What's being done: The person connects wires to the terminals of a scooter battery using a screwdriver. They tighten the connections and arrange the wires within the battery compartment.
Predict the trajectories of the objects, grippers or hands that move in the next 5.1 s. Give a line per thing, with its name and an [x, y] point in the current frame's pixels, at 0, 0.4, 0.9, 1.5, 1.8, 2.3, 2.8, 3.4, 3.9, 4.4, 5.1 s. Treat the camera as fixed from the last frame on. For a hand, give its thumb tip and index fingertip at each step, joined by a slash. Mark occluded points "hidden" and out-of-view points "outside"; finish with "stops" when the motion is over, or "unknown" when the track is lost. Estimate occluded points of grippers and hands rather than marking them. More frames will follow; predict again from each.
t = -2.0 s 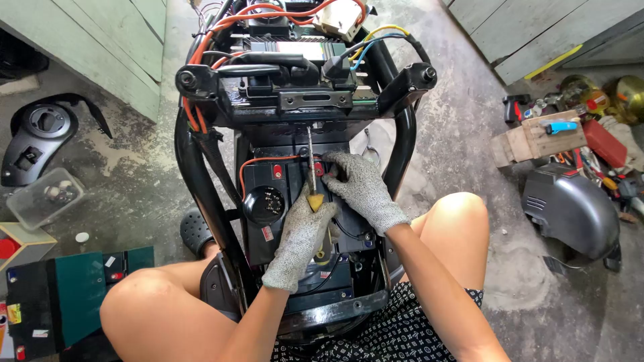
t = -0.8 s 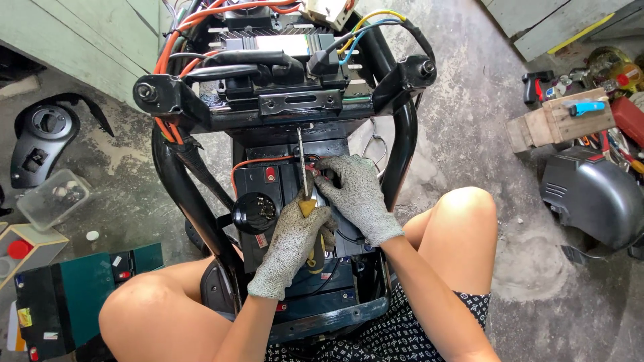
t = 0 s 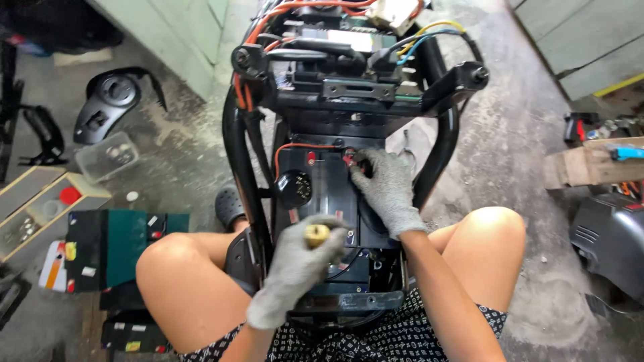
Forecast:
yellow and black screwdriver: [317, 234] [295, 252] [328, 213] [343, 203] stops
left hand: [344, 234]/[347, 227] [300, 264]/[294, 225] [330, 233]/[324, 218] [336, 219]/[325, 207] [282, 186]/[277, 182] [290, 183]/[291, 184] [293, 182]/[295, 182] [292, 185]/[294, 182] [290, 176]/[290, 175] [346, 159]/[336, 153] [354, 162]/[348, 151]

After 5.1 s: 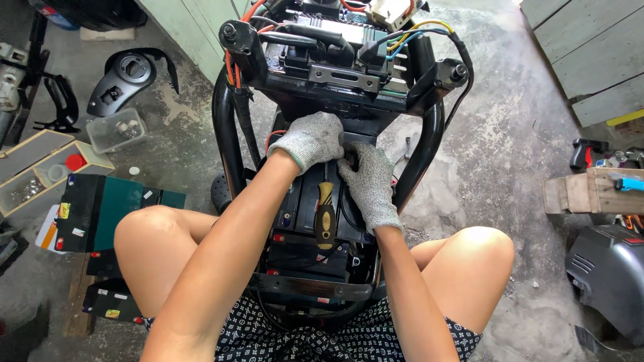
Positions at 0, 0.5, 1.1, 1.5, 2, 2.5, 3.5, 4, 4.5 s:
yellow and black screwdriver: [326, 192] [326, 192] [326, 192] [319, 194] [294, 189] [305, 172] [312, 159] [326, 145] hidden
left hand: [340, 154]/[336, 143] [333, 152]/[333, 149] [335, 176]/[312, 188] [326, 225]/[307, 211] [283, 204]/[276, 186] [295, 180]/[289, 165] [309, 160]/[298, 145] [326, 151]/[323, 128] [386, 113]/[349, 94]

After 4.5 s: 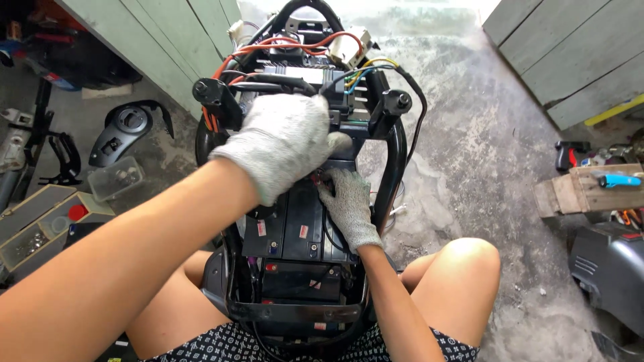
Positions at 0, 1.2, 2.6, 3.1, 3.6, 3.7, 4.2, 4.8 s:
left hand: [346, 143]/[313, 130] [320, 153]/[317, 149] [310, 162]/[324, 146] [315, 139]/[324, 136] [311, 157]/[323, 147] [329, 161]/[318, 134] [350, 142]/[315, 143] [319, 160]/[309, 141]

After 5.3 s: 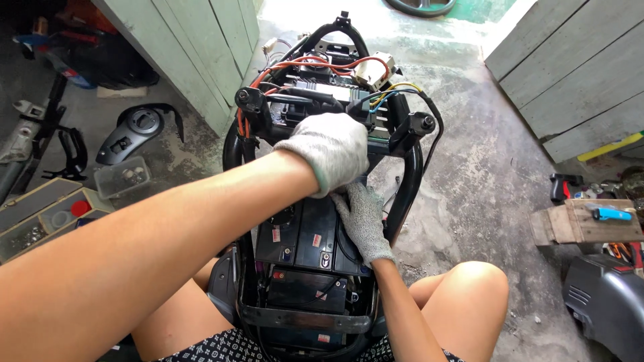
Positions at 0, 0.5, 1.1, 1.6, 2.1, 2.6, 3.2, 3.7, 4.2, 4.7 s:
yellow and black screwdriver: hidden hidden hidden hidden [327, 142] [355, 171] [315, 152] [329, 158] [321, 153] [325, 154]
black battery wire with red connector: [338, 230] [337, 230] [336, 230] [334, 231] [334, 234] [335, 254] hidden hidden hidden hidden
left hand: [356, 155]/[347, 154] [363, 171]/[350, 161] [351, 169]/[344, 159] [336, 178]/[341, 162] [349, 120]/[353, 135] [383, 160]/[382, 168] [331, 126]/[332, 152] [351, 136]/[346, 154] [340, 128]/[340, 158] [346, 139]/[342, 164]
right hand: [335, 197]/[339, 189] [334, 197]/[340, 191] [333, 199]/[339, 191] [332, 203]/[340, 191] [332, 207]/[339, 192] [335, 224]/[343, 210] [327, 197]/[327, 187] [327, 201]/[334, 191] [329, 196]/[328, 198] [324, 195]/[323, 187]

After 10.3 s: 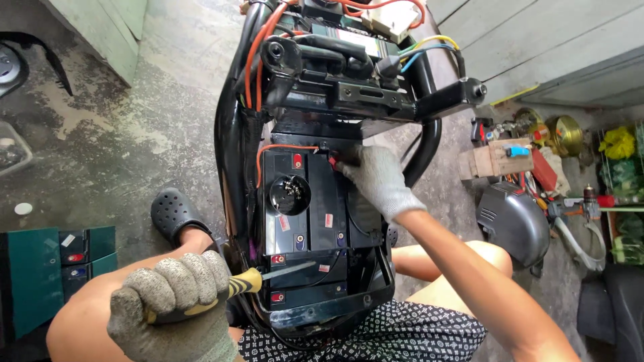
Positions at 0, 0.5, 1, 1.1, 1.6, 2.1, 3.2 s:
yellow and black screwdriver: hidden hidden [260, 284] [262, 282] [262, 279] [255, 281] [249, 274]

